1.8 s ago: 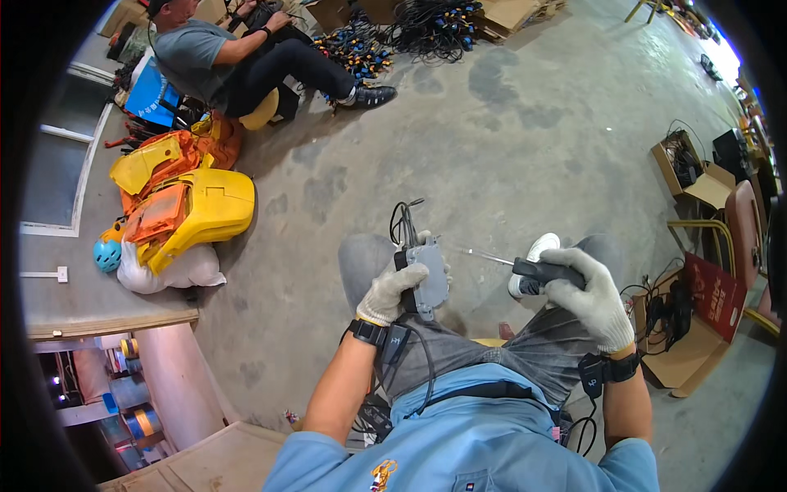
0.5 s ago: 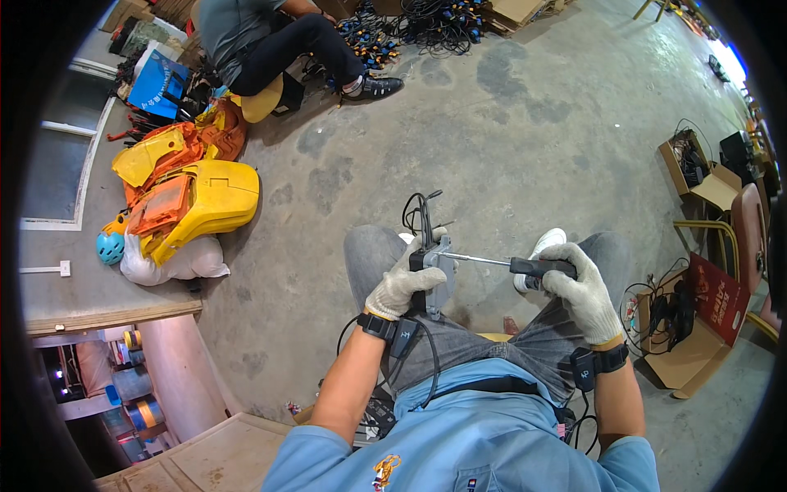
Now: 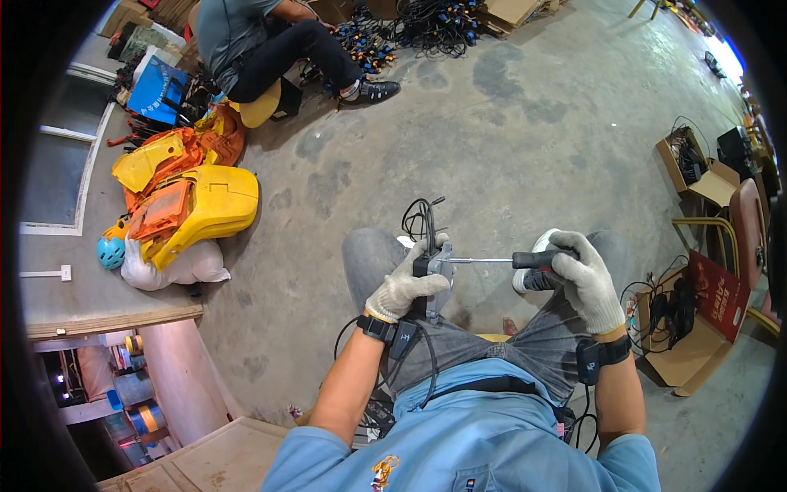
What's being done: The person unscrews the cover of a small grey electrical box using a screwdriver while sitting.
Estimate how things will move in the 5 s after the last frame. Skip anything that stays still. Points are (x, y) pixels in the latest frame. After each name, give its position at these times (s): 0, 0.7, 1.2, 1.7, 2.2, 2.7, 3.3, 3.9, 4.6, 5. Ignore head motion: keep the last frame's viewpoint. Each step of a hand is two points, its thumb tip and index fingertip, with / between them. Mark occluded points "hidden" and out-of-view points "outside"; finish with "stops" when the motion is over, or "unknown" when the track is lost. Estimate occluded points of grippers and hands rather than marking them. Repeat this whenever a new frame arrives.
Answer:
screwdriver with black and red handle: (514, 260) (516, 262) (515, 261) (535, 244) (473, 249) (461, 257) (521, 234) (532, 230) (466, 244) (469, 243)
left hand: (448, 285)/(446, 240) (446, 288)/(446, 245) (446, 289)/(446, 246) (448, 290)/(449, 244) (449, 291)/(449, 248) (452, 289)/(452, 245) (445, 275)/(445, 238) (443, 270)/(441, 237) (436, 254)/(445, 241) (445, 270)/(453, 246)
right hand: (557, 255)/(549, 242) (559, 246)/(550, 246) (558, 246)/(549, 248) (577, 240)/(562, 246) (463, 276)/(461, 263) (454, 278)/(454, 259) (506, 250)/(509, 258) (516, 242)/(518, 248) (449, 263)/(447, 259) (457, 269)/(462, 259)

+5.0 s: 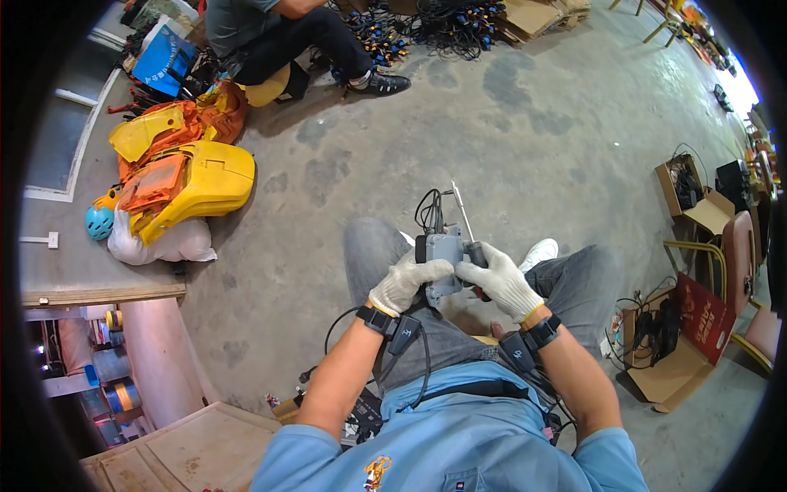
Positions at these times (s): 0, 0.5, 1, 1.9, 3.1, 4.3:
screwdriver with black and red handle: (472, 244) (518, 249) (509, 270) (511, 274) (509, 279) (511, 281)
left hand: (449, 268)/(457, 245) (447, 265)/(448, 243) (450, 270)/(442, 234) (454, 275)/(444, 235) (454, 280)/(448, 241) (453, 282)/(452, 253)
right hand: (460, 269)/(463, 259) (549, 272)/(539, 251) (541, 283)/(529, 269) (541, 276)/(529, 287) (536, 290)/(525, 294) (552, 260)/(527, 280)

